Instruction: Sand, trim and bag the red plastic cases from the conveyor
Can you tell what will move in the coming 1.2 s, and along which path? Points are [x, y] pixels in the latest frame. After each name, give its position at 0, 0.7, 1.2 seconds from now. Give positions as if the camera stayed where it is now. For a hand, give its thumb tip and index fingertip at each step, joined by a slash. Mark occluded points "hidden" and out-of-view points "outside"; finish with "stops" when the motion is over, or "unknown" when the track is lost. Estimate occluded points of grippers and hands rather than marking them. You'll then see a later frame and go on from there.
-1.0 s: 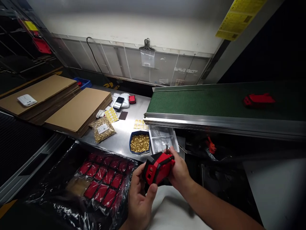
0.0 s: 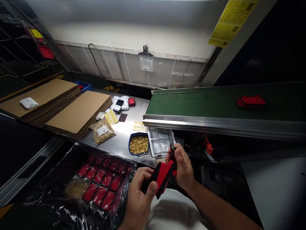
red and black plastic case: [161, 177] [164, 177] [155, 165]
small metal trimming tool: [172, 148] [191, 164] [205, 181]
left hand: [158, 182]/[155, 181] [175, 203]/[157, 155] [167, 180]/[156, 149]
right hand: [177, 150]/[168, 155] [198, 170]/[186, 162] [207, 183]/[192, 176]

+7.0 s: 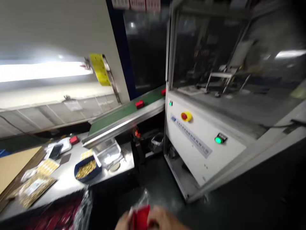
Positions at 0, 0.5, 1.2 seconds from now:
red and black plastic case: [141, 218] [130, 191] [91, 167]
clear plastic bag: [141, 211] [130, 187] [91, 169]
left hand: [134, 194]/[134, 195] [121, 186]/[119, 194] [81, 168]/[95, 167]
right hand: [149, 227]/[148, 222] [136, 197]/[136, 201] [93, 176]/[94, 179]

